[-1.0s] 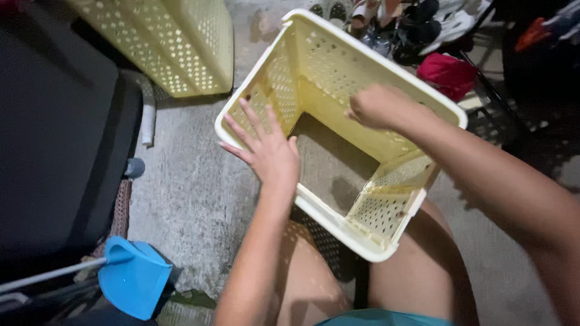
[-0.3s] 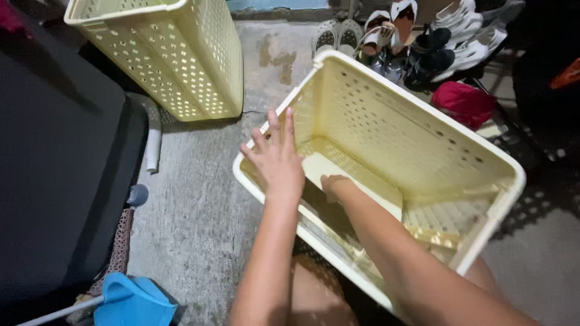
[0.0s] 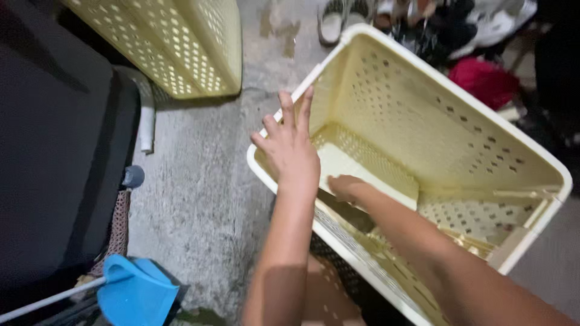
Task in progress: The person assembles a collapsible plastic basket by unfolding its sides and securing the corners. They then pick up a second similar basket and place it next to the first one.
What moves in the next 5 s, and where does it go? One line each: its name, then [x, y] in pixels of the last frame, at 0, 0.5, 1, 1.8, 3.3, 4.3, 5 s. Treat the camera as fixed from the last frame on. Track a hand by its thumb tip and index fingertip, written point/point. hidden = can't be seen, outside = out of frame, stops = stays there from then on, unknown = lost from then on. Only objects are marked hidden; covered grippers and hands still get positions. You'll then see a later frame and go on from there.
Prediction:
pale yellow collapsible plastic basket: [399, 174] [391, 156] [384, 157] [391, 178] [351, 106] [309, 59] [301, 66]
left hand: [296, 146]/[304, 90] [303, 135]/[292, 78] [304, 130]/[292, 75] [300, 142]/[300, 93] [272, 134]/[272, 101] [300, 175]/[294, 157] [169, 233]/[146, 217]
right hand: [334, 197]/[332, 188] [325, 199]/[325, 190] [304, 176]/[298, 160] [339, 218]/[328, 209] [442, 123]/[444, 121] [390, 90]/[396, 87] [206, 143]/[210, 134]

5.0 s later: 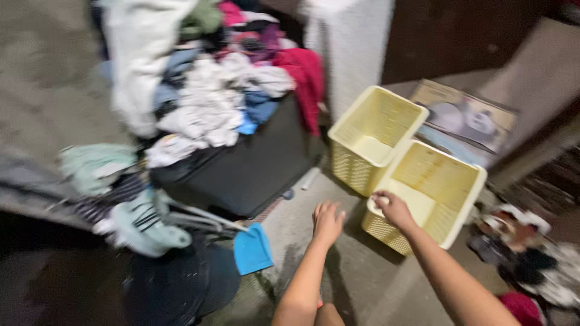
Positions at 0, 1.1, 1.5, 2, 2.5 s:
pale yellow collapsible plastic basket: [424, 197] [412, 200] [415, 198] [432, 218] outside
pale yellow perforated plastic basket: [373, 139] [373, 139] [357, 122] [354, 159] [420, 235]
left hand: [343, 215]/[338, 205] [357, 200]/[344, 206] [349, 158]/[340, 155] [339, 204]/[333, 193] [375, 275]/[371, 255]
right hand: [374, 198]/[374, 195] [394, 244]/[389, 250] [375, 240]/[372, 241] [385, 258]/[385, 258] outside

